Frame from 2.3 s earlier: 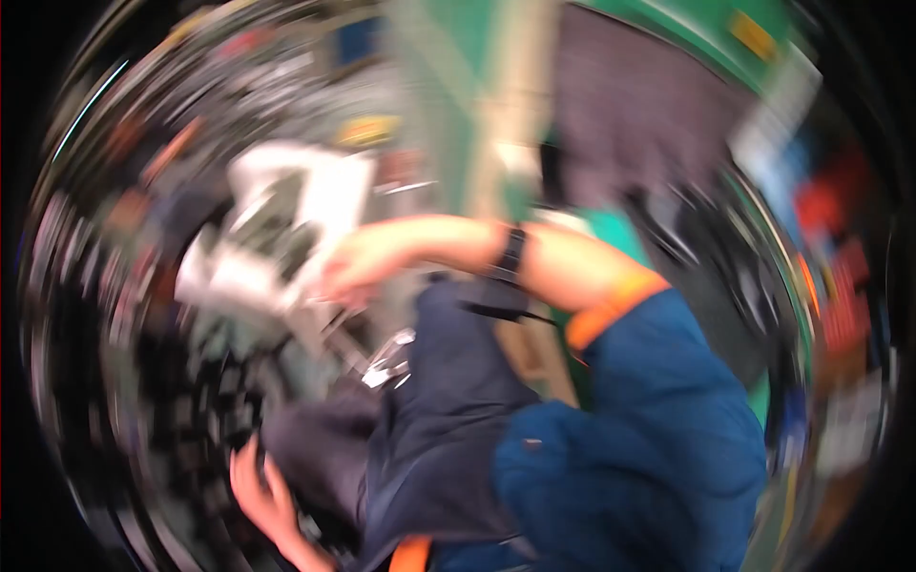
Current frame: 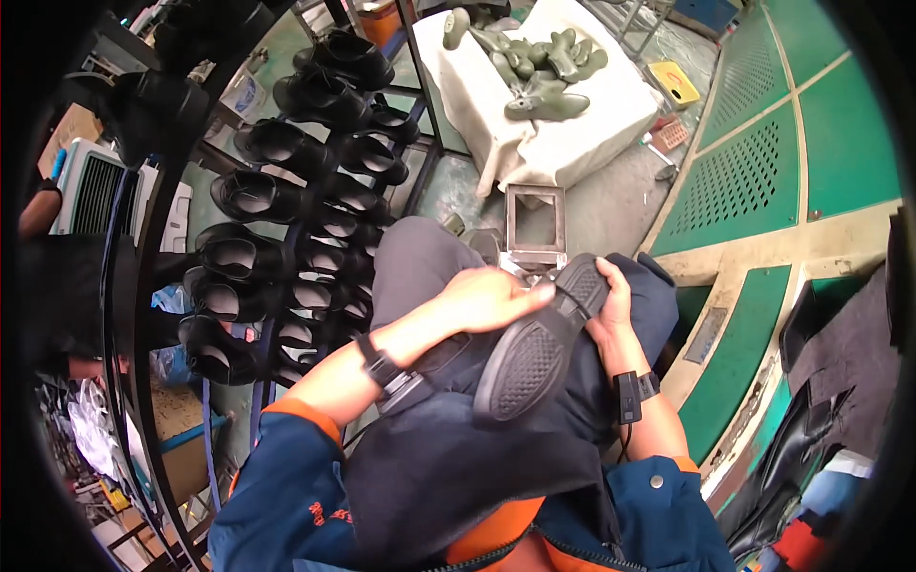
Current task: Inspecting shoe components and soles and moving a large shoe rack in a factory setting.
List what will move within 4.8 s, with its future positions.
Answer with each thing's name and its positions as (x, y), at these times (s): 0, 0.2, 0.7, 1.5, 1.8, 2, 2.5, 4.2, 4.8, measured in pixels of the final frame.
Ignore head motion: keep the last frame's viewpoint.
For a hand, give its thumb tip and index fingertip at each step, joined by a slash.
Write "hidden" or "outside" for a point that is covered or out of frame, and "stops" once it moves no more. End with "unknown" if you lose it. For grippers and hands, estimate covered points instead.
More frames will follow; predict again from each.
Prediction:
black leather shoe: (541, 340) (548, 335) (531, 340) (538, 337) (529, 342) (536, 345) (435, 223) (192, 431) hidden
left hand: (542, 295)/(528, 291) (563, 244)/(570, 255) (556, 239)/(569, 255) (526, 298)/(551, 314) (490, 308)/(541, 335) (504, 303)/(555, 334) (323, 264)/(440, 184) (255, 376)/(232, 359) (155, 114)/(103, 92)
right hand: (599, 260)/(580, 257) (602, 259)/(578, 251) (580, 260)/(554, 251) (575, 240)/(545, 241) (574, 234)/(538, 242) (584, 237)/(557, 240) (596, 311)/(555, 270) (484, 264)/(461, 263) (680, 315)/(665, 300)

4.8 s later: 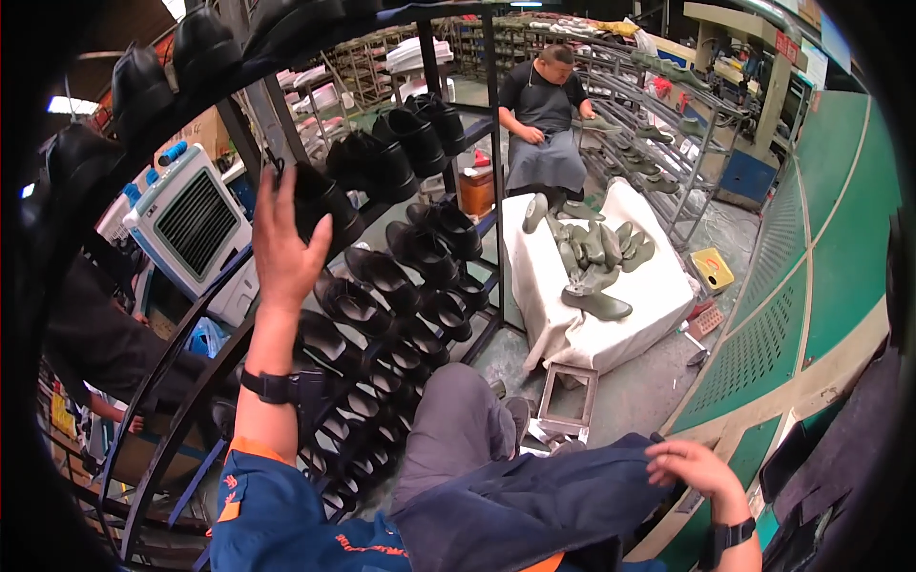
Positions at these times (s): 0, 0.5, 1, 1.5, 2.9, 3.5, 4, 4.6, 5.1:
left hand: (324, 223)/(294, 179) (302, 233)/(277, 213) (304, 240)/(275, 214) (306, 239)/(276, 215) (318, 231)/(285, 209) (323, 235)/(277, 211) (293, 236)/(271, 214) (299, 239)/(271, 215) (315, 239)/(282, 209)
right hand: (658, 465)/(649, 456) (643, 491)/(638, 470) (646, 486)/(643, 467) unknown

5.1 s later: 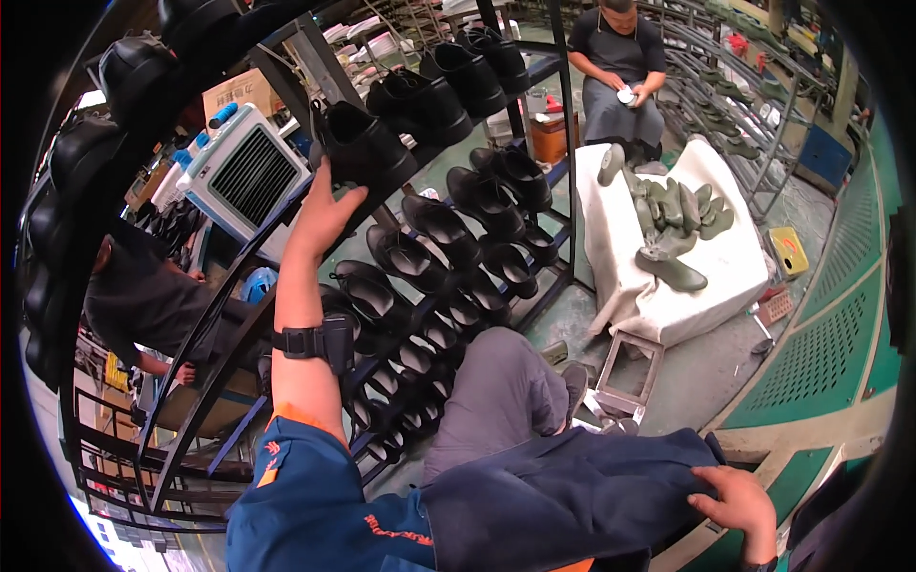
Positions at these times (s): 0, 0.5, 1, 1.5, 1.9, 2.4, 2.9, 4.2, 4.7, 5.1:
black leather shoe: hidden hidden hidden hidden hidden hidden hidden outside (597, 466) (585, 462)
left hand: (359, 188)/(324, 158) (359, 191)/(322, 164) (357, 194)/(321, 163) (357, 196)/(323, 158) (326, 186)/(301, 165) (554, 344)/(551, 341) (539, 333)/(532, 323) outside/(757, 562) (591, 443)/(604, 462) (647, 400)/(648, 416)
right hand: (692, 502)/(699, 473) (689, 502)/(697, 472) (687, 503)/(695, 472) (689, 503)/(698, 473) (691, 500)/(700, 471) (702, 485)/(709, 462) (758, 553)/(775, 525) unknown

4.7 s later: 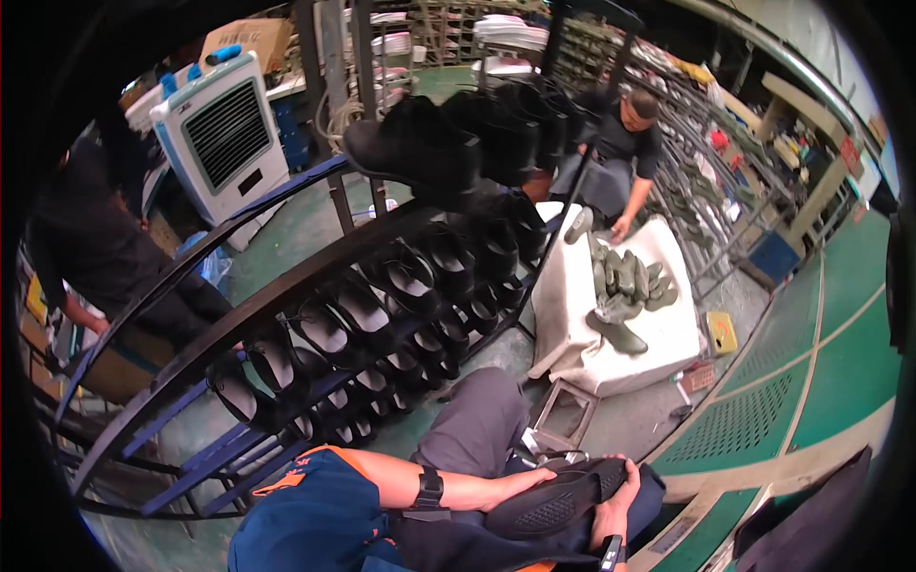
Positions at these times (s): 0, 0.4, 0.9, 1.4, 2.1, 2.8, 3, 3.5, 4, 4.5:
black leather shoe: (558, 498) (545, 493) (560, 494) (556, 495) (589, 474) (548, 503) (564, 509) (479, 376) (505, 444) (649, 395)
left hand: (554, 477)/(565, 494) (603, 443)/(598, 458) (598, 437)/(595, 457) (604, 434)/(605, 448) (585, 452)/(608, 461) (555, 485)/(553, 469) (556, 487)/(565, 467) (420, 411)/(485, 389) (458, 494)/(471, 382) (562, 508)/(586, 532)
right hand: (631, 459)/(620, 457) (616, 458)/(603, 450) (628, 457)/(610, 451) (609, 458)/(590, 451) (637, 439)/(613, 428) (610, 440)/(611, 429) (625, 470)/(611, 460) (592, 462)/(558, 455) (599, 386)/(569, 370) (609, 515)/(627, 393)

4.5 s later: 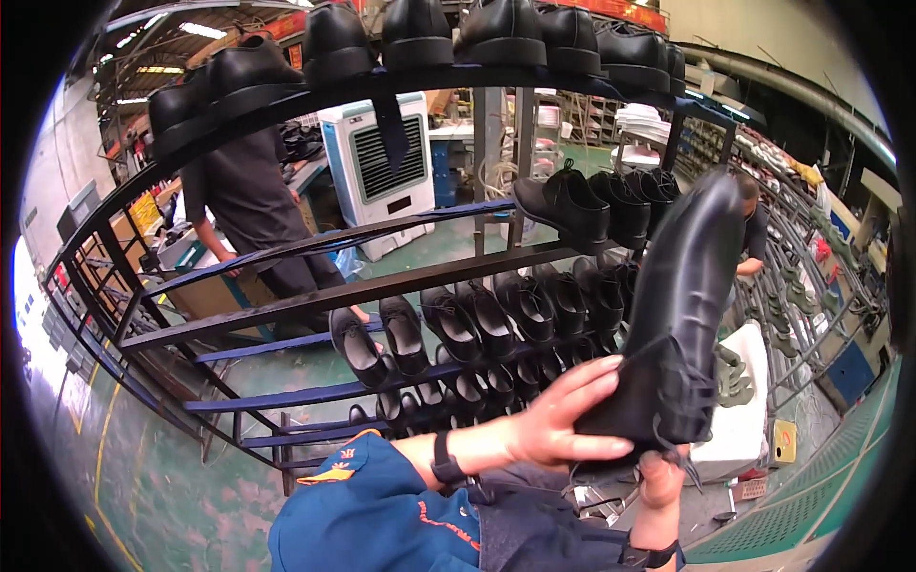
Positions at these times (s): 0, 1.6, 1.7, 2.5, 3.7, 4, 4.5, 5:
black leather shoe: hidden hidden hidden (624, 538) (574, 518) (578, 518) (607, 518) (601, 524)
left hand: (608, 454)/(626, 446) (659, 451)/(661, 456) (658, 454)/(660, 460) (633, 516)/(640, 519) (651, 476)/(649, 492) (655, 468)/(655, 493) (626, 497)/(632, 517) (611, 494)/(621, 481)

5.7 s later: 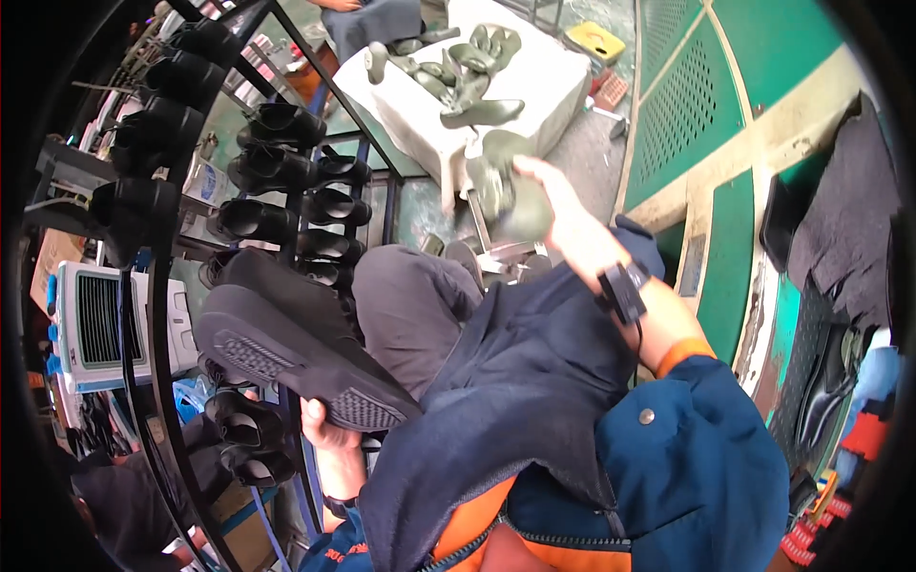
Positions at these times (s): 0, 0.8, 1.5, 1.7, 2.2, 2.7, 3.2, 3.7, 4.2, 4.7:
black leather shoe: (298, 343) (306, 271) hidden hidden hidden hidden hidden hidden hidden hidden
black leather shoe: hidden hidden hidden hidden hidden (779, 528) (798, 517) (799, 518) (808, 526) (515, 312)
left hand: (314, 405)/(323, 357) (403, 423)/(284, 325) unknown
right hand: (519, 158)/(497, 166) (413, 350)/(382, 184) (522, 148)/(493, 143) (491, 183)/(469, 182) (491, 214)/(472, 207) (553, 30)/(526, 37) (815, 498)/(816, 498) (843, 422)/(848, 400) (886, 355)/(873, 275) (552, 224)/(536, 230)

